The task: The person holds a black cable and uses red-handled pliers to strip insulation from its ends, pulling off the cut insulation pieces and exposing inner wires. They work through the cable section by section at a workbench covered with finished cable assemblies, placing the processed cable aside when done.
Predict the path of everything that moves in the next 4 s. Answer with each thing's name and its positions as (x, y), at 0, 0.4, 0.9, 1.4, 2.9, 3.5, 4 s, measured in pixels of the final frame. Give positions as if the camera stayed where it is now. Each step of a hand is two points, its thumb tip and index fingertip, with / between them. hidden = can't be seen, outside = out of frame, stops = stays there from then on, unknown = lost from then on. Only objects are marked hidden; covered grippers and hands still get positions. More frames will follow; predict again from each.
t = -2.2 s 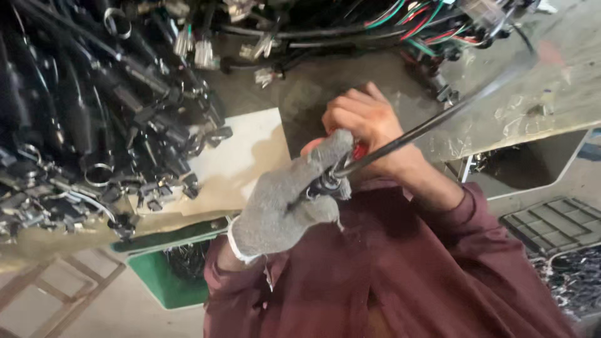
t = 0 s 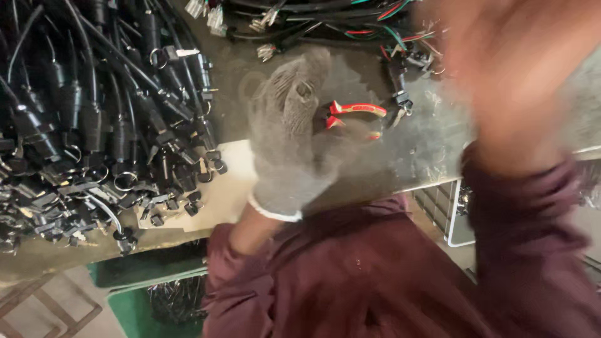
black cable with key switch: hidden (364, 142) (318, 166) (417, 152) (268, 100) (282, 81) (284, 76)
left hand: (350, 122)/(316, 71) (339, 129)/(347, 110) (293, 180)/(300, 165) (388, 203)/(391, 186) (322, 130)/(306, 102) (336, 132)/(342, 107) (345, 136)/(347, 130)
right hand: outside (385, 191)/(366, 185) (332, 185)/(340, 159) (551, 128)/(519, 174) (327, 137)/(324, 108) (333, 139)/(332, 146) (333, 162)/(316, 136)

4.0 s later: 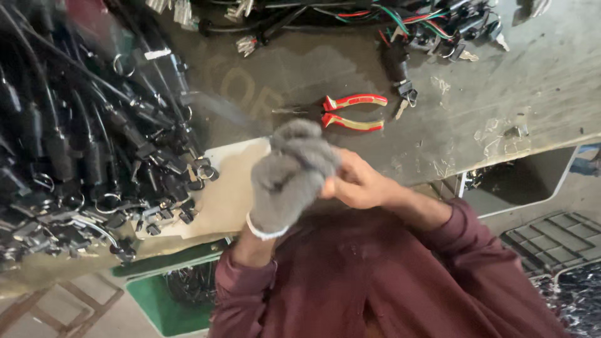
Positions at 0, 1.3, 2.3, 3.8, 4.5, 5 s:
red-handled pliers: (336, 112) (332, 147) (329, 153) hidden (324, 118) (324, 118)
black cable with key switch: (246, 122) (332, 106) (317, 95) outside stops
black cable with key switch: hidden hidden hidden (428, 101) (282, 205) (412, 228)
left hand: (326, 176)/(330, 166) (309, 191)/(291, 134) (307, 187)/(284, 138) (371, 171)/(341, 109) (246, 170)/(234, 164) (405, 260)/(410, 216)
right hand: (321, 187)/(302, 156) (308, 150)/(323, 135) (321, 154)/(325, 137) (500, 75)/(434, 67) (297, 212)/(302, 191) (485, 280)/(492, 273)

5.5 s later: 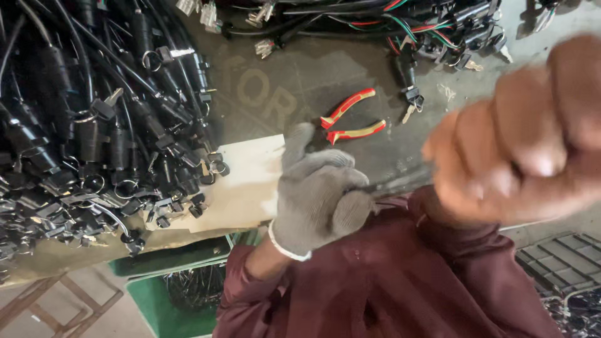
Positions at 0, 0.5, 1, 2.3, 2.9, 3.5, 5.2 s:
red-handled pliers: (336, 128) (336, 128) (336, 128) (336, 128) (336, 128) (347, 110) (338, 155)
black cable with key switch: (404, 180) (235, 103) (232, 123) (283, 118) (278, 119) (273, 87) (338, 89)
left hand: (369, 200)/(356, 184) (251, 138)/(263, 98) (282, 153)/(275, 127) (323, 171)/(323, 136) (323, 173)/(328, 156) (293, 159)/(297, 143) (315, 165)/(294, 124)
right hand: outside/(600, 118) (322, 171)/(318, 177) (330, 174)/(319, 163) (324, 164)/(317, 163) (328, 184)/(312, 160) (331, 138)/(352, 95) (321, 155)/(340, 140)

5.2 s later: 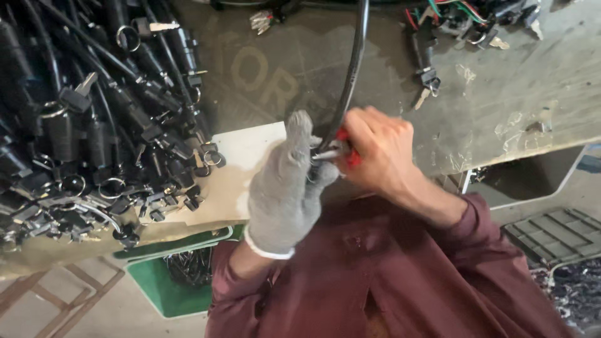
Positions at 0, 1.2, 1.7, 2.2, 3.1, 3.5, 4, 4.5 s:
red-handled pliers: (346, 150) (356, 95) stops
black cable with key switch: (351, 80) (109, 43) stops
black cable with key switch: hidden hidden (408, 82) (291, 184) (280, 104) (259, 177) (243, 151) (264, 103)
left hand: (321, 163)/(299, 120) (319, 143)/(277, 93) (313, 150)/(318, 126) (287, 192)/(281, 155) (293, 155)/(310, 122) (323, 169)/(310, 142) (335, 169)/(323, 140) (345, 170)/(343, 141)

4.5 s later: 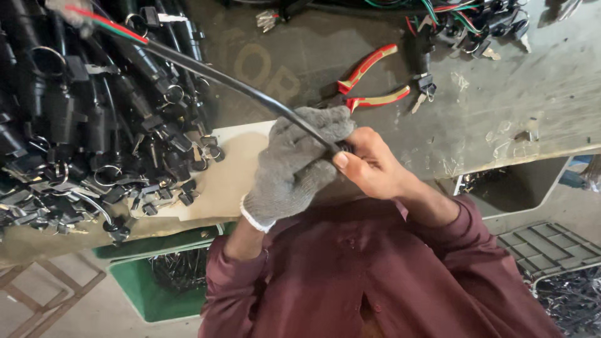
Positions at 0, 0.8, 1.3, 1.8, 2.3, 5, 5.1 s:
red-handled pliers: (352, 94) (352, 94) (387, 88) (352, 144) (349, 141) (360, 100) (360, 100)
black cable with key switch: (263, 99) (295, 65) (347, 78) (389, 99) (345, 92) outside outside
left hand: (340, 167)/(338, 136) (319, 147)/(322, 114) (309, 162)/(317, 145) (309, 175)/(307, 128) (334, 170)/(300, 120) (375, 146)/(340, 94) (387, 164)/(359, 116)
right hand: (334, 152)/(324, 150) (326, 167)/(329, 116) (356, 114)/(375, 83) (315, 137)/(356, 127) (340, 148)/(347, 121) (508, 50)/(481, 42) (498, 74)/(469, 65)

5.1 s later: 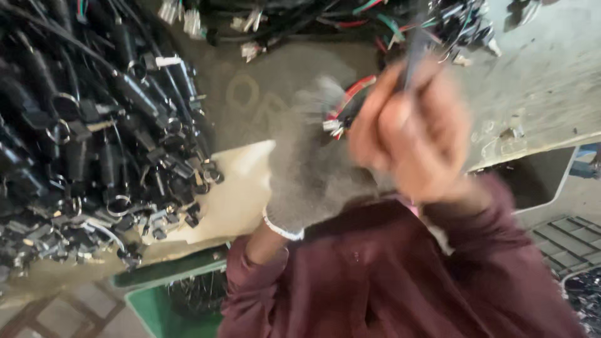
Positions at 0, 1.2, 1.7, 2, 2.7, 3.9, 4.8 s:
red-handled pliers: (342, 109) (342, 109) (342, 109) (342, 109) (342, 109) (342, 109) (350, 120)
black cable with key switch: (411, 80) (299, 169) (391, 210) (399, 155) (252, 183) (248, 148) (212, 109)
left hand: (361, 173)/(329, 133) (293, 162)/(287, 141) (396, 238)/(405, 226) (341, 188)/(342, 171) (313, 171)/(282, 155) (336, 183)/(330, 147) (268, 163)/(274, 149)
right hand: (441, 87)/(419, 80) (322, 189)/(336, 186) outside/(482, 252) (538, 108)/(511, 84) (323, 169)/(317, 141) (322, 168)/(328, 178) (352, 131)/(356, 96)

